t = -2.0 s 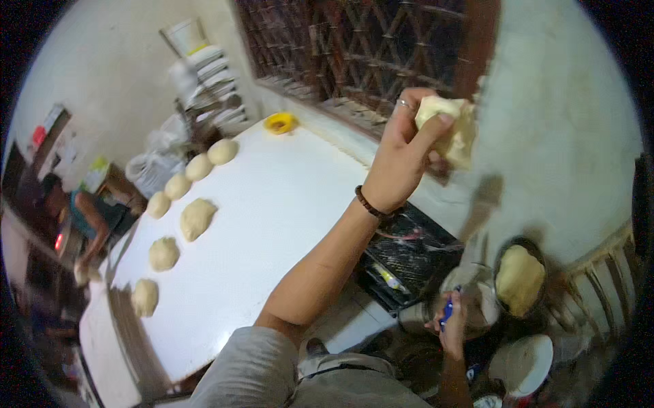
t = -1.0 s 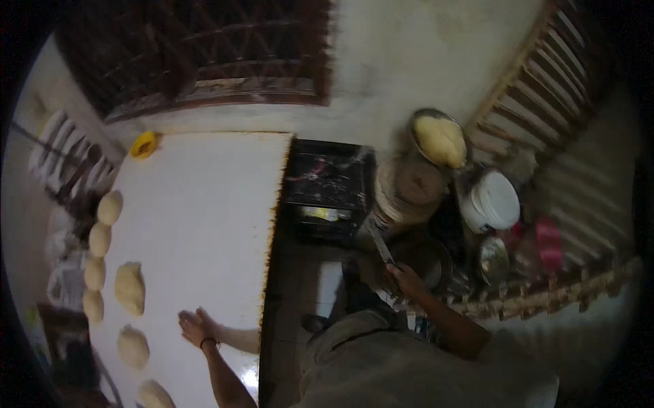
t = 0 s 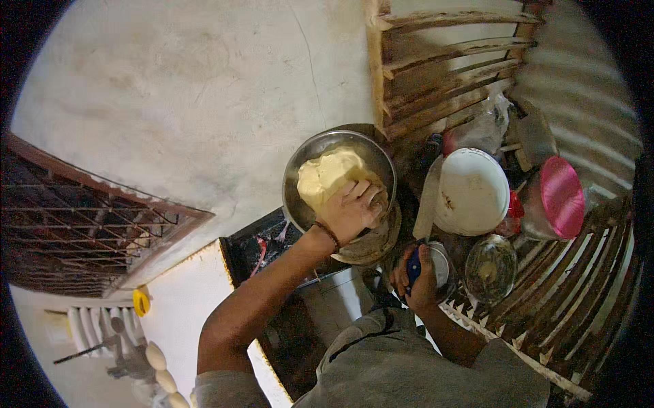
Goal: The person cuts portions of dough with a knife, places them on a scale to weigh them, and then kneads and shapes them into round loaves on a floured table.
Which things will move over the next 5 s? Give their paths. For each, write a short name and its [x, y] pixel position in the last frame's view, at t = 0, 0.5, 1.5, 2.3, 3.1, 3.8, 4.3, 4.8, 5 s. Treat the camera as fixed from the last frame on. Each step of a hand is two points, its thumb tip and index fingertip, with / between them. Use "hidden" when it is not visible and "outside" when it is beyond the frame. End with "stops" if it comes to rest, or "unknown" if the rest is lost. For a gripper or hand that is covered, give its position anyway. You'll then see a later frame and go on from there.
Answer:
blue-handled knife: [423, 219] [370, 191] [328, 321] hidden [309, 313] [269, 398] [285, 370] [318, 246] [295, 254]
small dough piece: hidden hidden hidden outside outside [261, 407] outside outside outside
small dough scrap: hidden [358, 186] outside hidden hidden hidden [256, 401] [259, 390] [265, 348]
left hand: [365, 215]/[376, 205] [353, 191]/[361, 178] outside outside outside/[257, 407] outside outside [256, 388]/[254, 388] [264, 353]/[261, 344]
right hand: [423, 246]/[402, 257] [376, 215]/[359, 236] [328, 320]/[332, 330] [392, 336]/[397, 335] [325, 323]/[338, 324] [276, 399]/[283, 391] [296, 377]/[304, 367] [313, 268]/[321, 254] [284, 310]/[279, 299]

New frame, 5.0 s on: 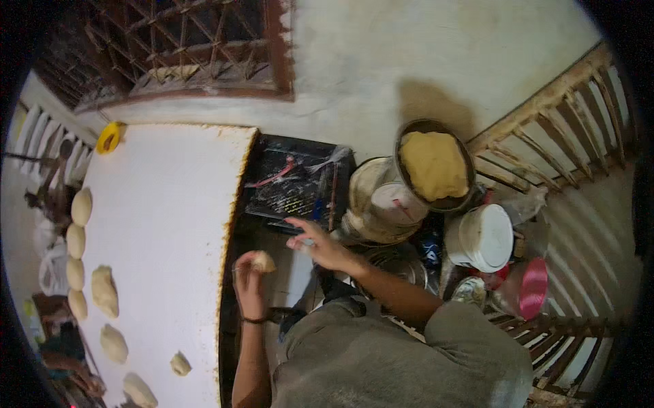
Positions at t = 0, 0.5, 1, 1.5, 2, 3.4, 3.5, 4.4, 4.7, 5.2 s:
large dough portion: [434, 164] [444, 170] [458, 171] [559, 167] [409, 136] [146, 272] [146, 272] [165, 290] [36, 274] [184, 294]
small dough piece: [180, 364] [180, 364] [180, 364] [180, 364] [180, 364] [173, 401] stops
left hand: [254, 267]/[252, 256] [408, 143]/[399, 136] [404, 142]/[403, 134] [406, 147]/[400, 140] [314, 202]/[345, 146] [179, 390]/[174, 397] [178, 390]/[172, 402] [194, 298]/[173, 287] [49, 301]/[33, 300] [217, 324]/[207, 312]
right hand: [304, 234]/[303, 221] [430, 150]/[435, 134] [474, 149]/[478, 142] [546, 148]/[550, 144] [314, 101]/[313, 79] [183, 298]/[153, 282] [186, 296]/[154, 281] [187, 293]/[172, 281] [42, 289]/[35, 282] [225, 305]/[215, 299]

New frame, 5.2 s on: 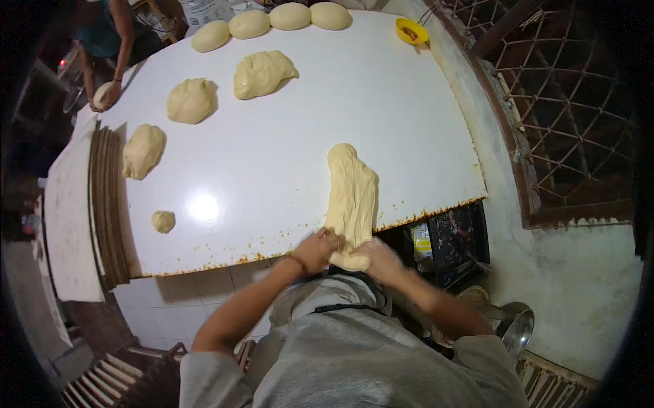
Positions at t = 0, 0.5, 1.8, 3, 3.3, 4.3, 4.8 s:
large dough portion: [350, 206] [351, 156] [352, 184] [537, 72] [352, 201] [350, 139] [360, 178]
left hand: [325, 248]/[335, 233] [375, 169]/[368, 148] [341, 194]/[331, 179] [461, 91]/[497, 26] [347, 239]/[351, 228] [312, 118]/[314, 124] [340, 160]/[340, 159]
right hand: [361, 253]/[357, 238] [370, 111]/[367, 105] [356, 196]/[367, 173] [510, 92]/[520, 49] [370, 235]/[369, 222] [369, 109]/[364, 117] [361, 152]/[346, 161]

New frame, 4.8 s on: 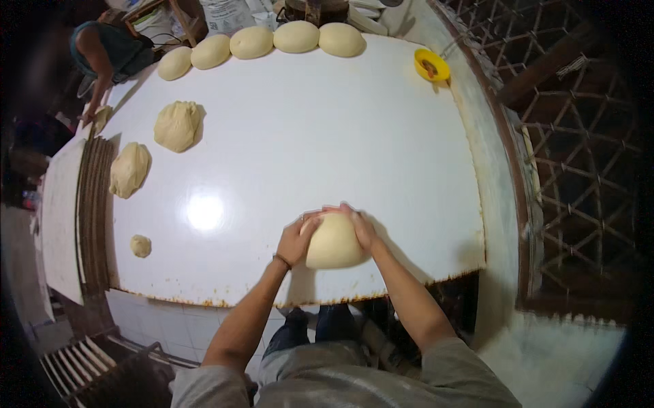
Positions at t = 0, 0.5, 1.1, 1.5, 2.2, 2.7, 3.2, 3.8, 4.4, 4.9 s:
large dough portion: [336, 241] [329, 244] [331, 179] [315, 279] [323, 197] [323, 221] [333, 250] [375, 139] [343, 62] [343, 62]
left hand: [315, 220]/[318, 217] [294, 217]/[310, 213] [308, 145]/[316, 145] [304, 268]/[304, 250] [293, 196]/[298, 187] [302, 191]/[312, 193] [297, 222]/[306, 225] [194, 159]/[207, 145] [200, 163]/[182, 138] [165, 126]/[168, 114]
right hand: [343, 210]/[327, 215] [372, 218]/[354, 210] [337, 139]/[319, 149] [322, 259]/[314, 247] [335, 149]/[320, 152] [335, 188]/[324, 191] [338, 223]/[334, 214] [396, 123]/[368, 112] [375, 201]/[381, 191] [315, 241]/[320, 226]

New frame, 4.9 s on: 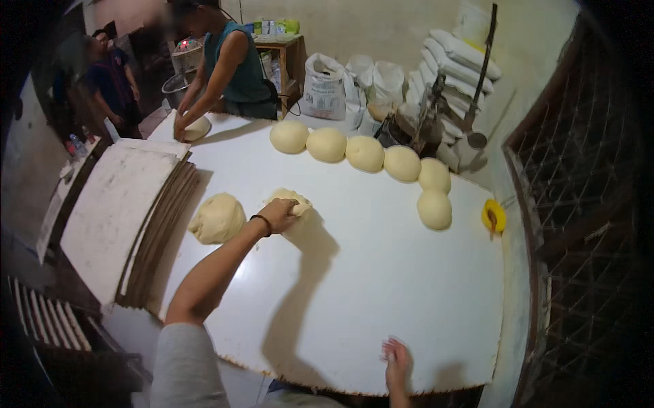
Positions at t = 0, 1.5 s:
rough dough lump: [289, 209] [371, 338]
left hand: [286, 218]/[288, 205] [381, 354]/[381, 329]
right hand: [381, 351]/[385, 340] [390, 317]/[388, 300]

